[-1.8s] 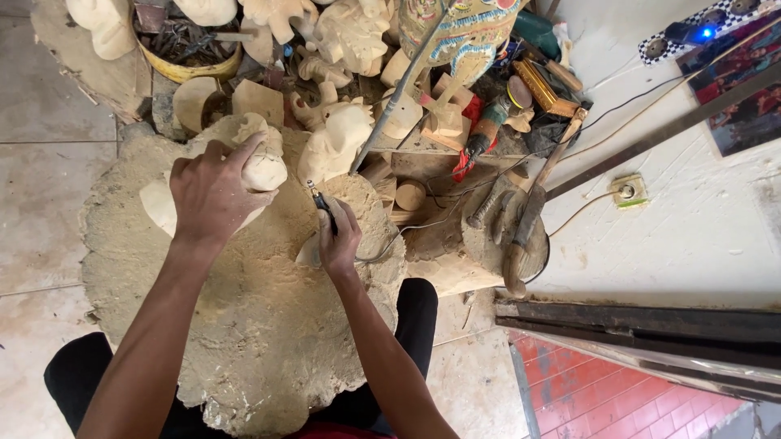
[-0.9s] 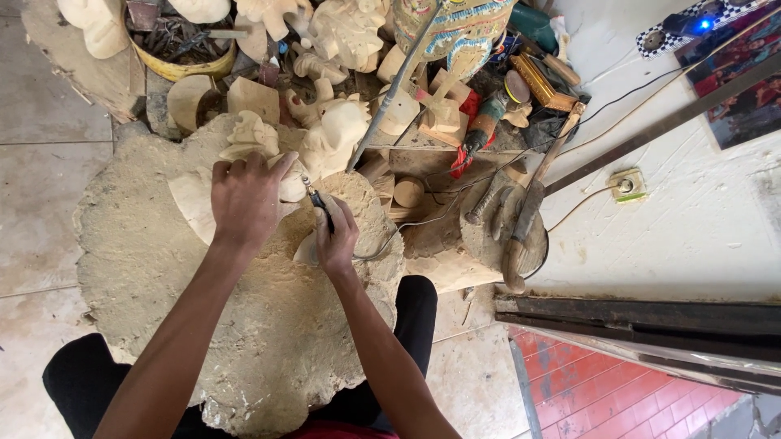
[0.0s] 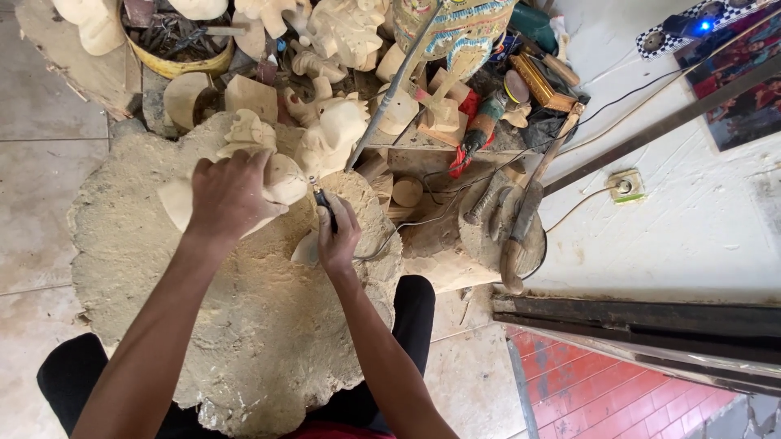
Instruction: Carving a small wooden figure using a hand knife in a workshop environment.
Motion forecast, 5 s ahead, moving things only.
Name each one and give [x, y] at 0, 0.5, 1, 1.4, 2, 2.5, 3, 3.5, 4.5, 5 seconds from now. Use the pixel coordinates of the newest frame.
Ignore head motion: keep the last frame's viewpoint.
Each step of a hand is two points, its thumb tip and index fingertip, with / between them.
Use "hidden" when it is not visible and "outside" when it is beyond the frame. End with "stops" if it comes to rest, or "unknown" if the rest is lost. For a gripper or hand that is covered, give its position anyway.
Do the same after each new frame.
black corded rotary carving tool: [325, 206] [316, 211] [314, 207] [312, 207] [312, 207] [312, 206] [311, 206] [308, 212] [314, 204] [314, 204]
left hand: [277, 190]/[269, 155] [272, 198]/[265, 157] [265, 183]/[265, 156] [253, 178]/[265, 157] [250, 177]/[267, 159] [262, 186]/[257, 160] [256, 180]/[260, 160] [254, 181]/[260, 162] [273, 195]/[252, 159] [274, 196]/[254, 160]
right hand: [321, 205]/[324, 190] [312, 209]/[314, 196] [308, 207]/[310, 193] [309, 207]/[310, 194] [308, 207]/[310, 194] [309, 207]/[310, 194] [307, 208]/[309, 194] [302, 211]/[303, 197] [311, 205]/[314, 192] [310, 205]/[312, 192]

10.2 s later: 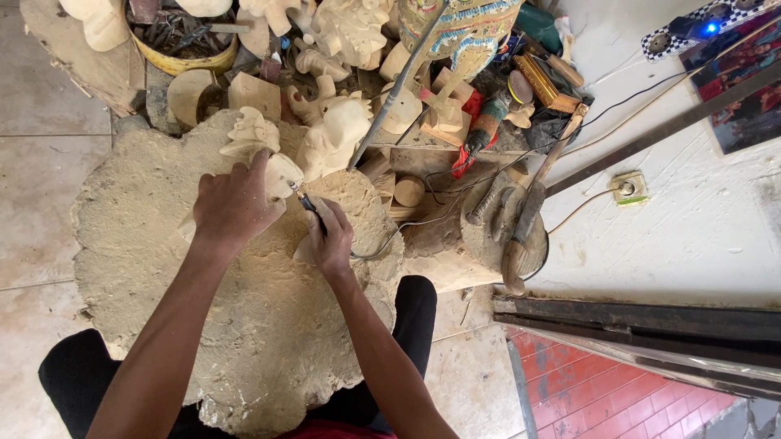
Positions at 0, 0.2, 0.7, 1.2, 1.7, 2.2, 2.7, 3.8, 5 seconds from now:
left hand: [275, 202]/[264, 156] [275, 202]/[264, 156] [274, 202]/[265, 156] [274, 202]/[265, 156] [273, 209]/[281, 149] [272, 210]/[282, 153] stops

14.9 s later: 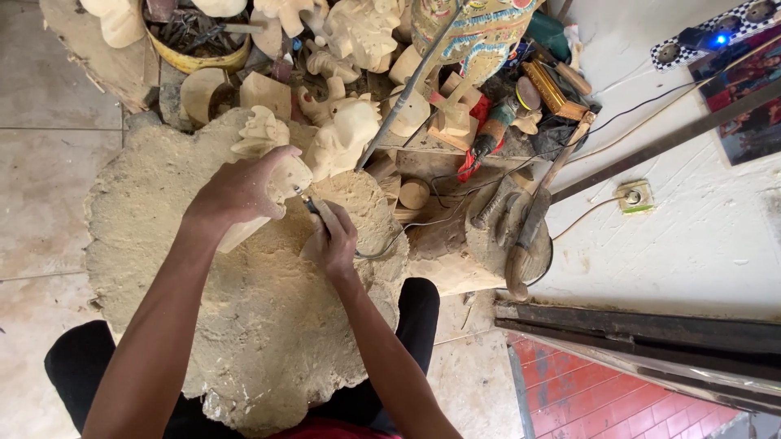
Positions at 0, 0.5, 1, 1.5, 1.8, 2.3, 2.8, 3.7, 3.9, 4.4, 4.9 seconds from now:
pale wooden figure with a rounded head: [283, 180] [281, 183] [282, 180] [285, 176] [288, 178] [291, 178] [287, 178] [280, 175] [282, 175] [272, 182] [274, 196]
black corded rotary carving tool: [315, 211] [314, 210] [315, 210] [305, 213] [311, 209] [309, 210] [317, 205] [308, 211] [310, 210] [352, 209] [352, 220]
left hand: [282, 215]/[298, 153] [281, 216]/[296, 158] [280, 214]/[288, 155] [281, 205]/[283, 149] [283, 209]/[286, 151] [283, 210]/[287, 154] [281, 210]/[284, 150] [278, 205]/[277, 144] [278, 208]/[280, 146] [270, 212]/[274, 151] [287, 220]/[267, 159]
right hand: [311, 212]/[313, 198] [308, 211]/[312, 199] [311, 210]/[315, 197] [300, 216]/[304, 204] [308, 210]/[311, 197] [306, 212]/[306, 201] [314, 206]/[318, 193] [306, 213]/[308, 200] [308, 212]/[311, 199] [339, 205]/[349, 193] [340, 228]/[346, 216]

